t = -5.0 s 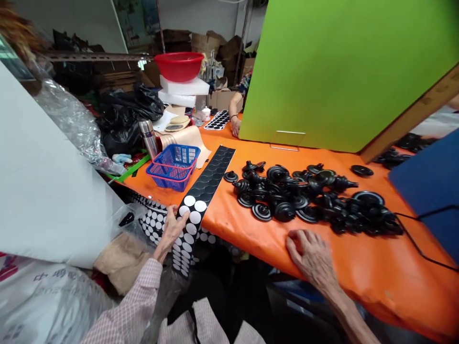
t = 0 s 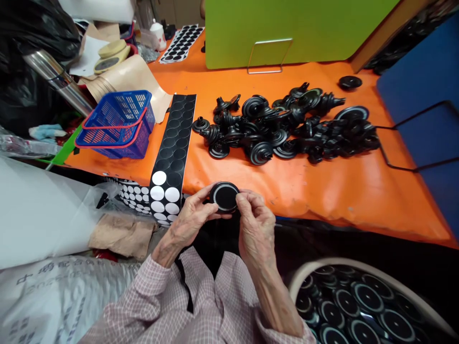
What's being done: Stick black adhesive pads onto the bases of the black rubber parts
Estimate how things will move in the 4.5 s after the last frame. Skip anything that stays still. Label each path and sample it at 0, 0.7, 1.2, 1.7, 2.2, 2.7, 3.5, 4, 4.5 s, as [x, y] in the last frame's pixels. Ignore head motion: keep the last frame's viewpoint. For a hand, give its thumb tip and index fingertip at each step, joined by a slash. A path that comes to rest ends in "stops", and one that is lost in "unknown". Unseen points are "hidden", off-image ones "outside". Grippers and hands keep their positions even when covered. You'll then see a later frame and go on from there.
round black adhesive pad: [225, 197] [222, 198] [216, 197] [233, 147] stops
black rubber part with ringed base: [224, 198] [221, 198] [216, 197] [232, 146] stops
black rubber disc base: hidden hidden hidden hidden hidden hidden [218, 157] [223, 187] [207, 179]
left hand: [224, 203]/[227, 186] [221, 198]/[219, 188] [215, 194]/[213, 185] [226, 165]/[218, 135] [212, 140]/[219, 113] [201, 138]/[202, 122] [217, 161]/[216, 144] [222, 185]/[229, 173] [201, 164]/[206, 175]
right hand: [239, 194]/[236, 198] [234, 198]/[233, 202] [227, 194]/[229, 194] [241, 155]/[256, 137] [248, 142]/[260, 121] [316, 154]/[323, 140] [247, 162]/[246, 143] [233, 178]/[244, 170] [277, 176]/[272, 173]

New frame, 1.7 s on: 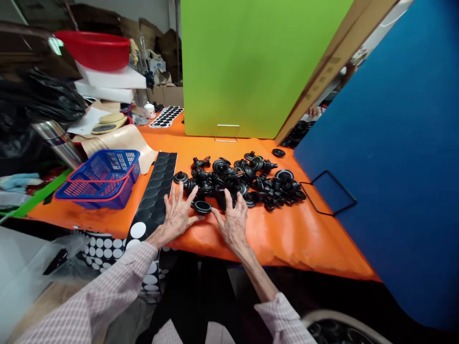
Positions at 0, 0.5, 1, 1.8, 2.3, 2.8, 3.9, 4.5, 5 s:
black rubber disc base: hidden hidden hidden [195, 212] [199, 241] [186, 232] [198, 238] [198, 239] [192, 231]
small black rubber knob: hidden hidden hidden [249, 225] [249, 225] [246, 226] [209, 244] [200, 249] [193, 236]
left hand: [203, 216]/[195, 189] [190, 193]/[196, 171] [182, 191]/[183, 177] [194, 216]/[193, 200] [198, 240]/[204, 226] [181, 216]/[185, 228] [199, 238]/[204, 231] [201, 246]/[202, 234] [191, 231]/[188, 222]
right hand: [214, 207]/[225, 193] [219, 195]/[227, 180] [269, 207]/[271, 195] [217, 218]/[216, 200] [208, 230]/[217, 223] [244, 226]/[241, 223] [208, 249]/[207, 235] [206, 247]/[208, 230] unknown

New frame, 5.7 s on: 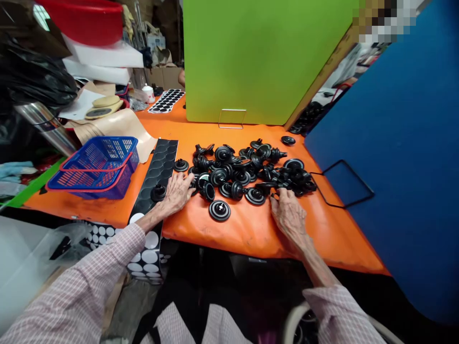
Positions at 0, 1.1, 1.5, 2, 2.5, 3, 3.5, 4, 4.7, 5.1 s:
black rubber disc base: [191, 185] [202, 231] [205, 233] [185, 203] [178, 196] stops
black rubber disc base: hidden hidden hidden hidden [212, 195] [189, 230] [197, 235] [204, 234] [205, 233] [202, 226]
small black rubber knob: [275, 197] [212, 240] [207, 245] [190, 214] [178, 192] stops
small black rubber knob: hidden [280, 204] [280, 204] [280, 204] [280, 204] [278, 203] [264, 222] [217, 237] [208, 245] [205, 235]
left hand: [193, 189]/[195, 182] [210, 237]/[209, 222] [209, 242]/[209, 225] [192, 203]/[186, 193] [194, 198]/[197, 195] [188, 222]/[194, 224] [197, 228]/[202, 229] [208, 231]/[212, 227] [209, 241]/[209, 228] [205, 239]/[204, 218]
right hand: [273, 199]/[272, 193] [211, 244]/[208, 229] [210, 240]/[210, 231] [210, 205]/[213, 198] [221, 190]/[212, 196] [276, 205]/[273, 201] [268, 222]/[264, 220] [215, 243]/[213, 230] [209, 239]/[209, 231] [208, 238]/[209, 219]

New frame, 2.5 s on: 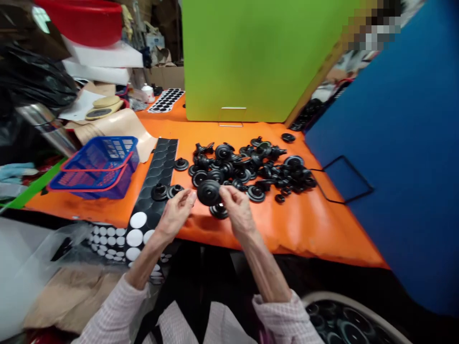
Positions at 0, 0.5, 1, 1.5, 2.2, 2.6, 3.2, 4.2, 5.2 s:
black rubber disc base with screw: [219, 210] [219, 210] [219, 210] [219, 210] [219, 210] [219, 210] [219, 210] [198, 218] [205, 227]
black rubber disc base: [209, 192] [187, 227] [194, 232] [202, 230] [203, 229] [200, 222] [191, 213] [168, 179] [168, 179]
small black rubber knob: [280, 199] [274, 199] [261, 218] [215, 233] [206, 240] [204, 231] hidden [167, 175] [167, 175]
small black rubber knob: hidden hidden hidden hidden hidden hidden hidden [280, 192] [221, 231]
left hand: [192, 195]/[194, 193] [186, 220]/[192, 221] [195, 225]/[200, 226] [206, 228]/[209, 224] [207, 238]/[207, 225] [203, 235]/[201, 215] [196, 215]/[194, 204] [197, 210]/[203, 211] [213, 228]/[214, 220]
right hand: [218, 187]/[209, 193] [272, 201]/[269, 198] [265, 218]/[261, 216] [214, 239]/[211, 227] [207, 235]/[207, 228] [206, 234]/[207, 215] [209, 222]/[209, 211] [280, 191]/[276, 192] [217, 237]/[216, 226]

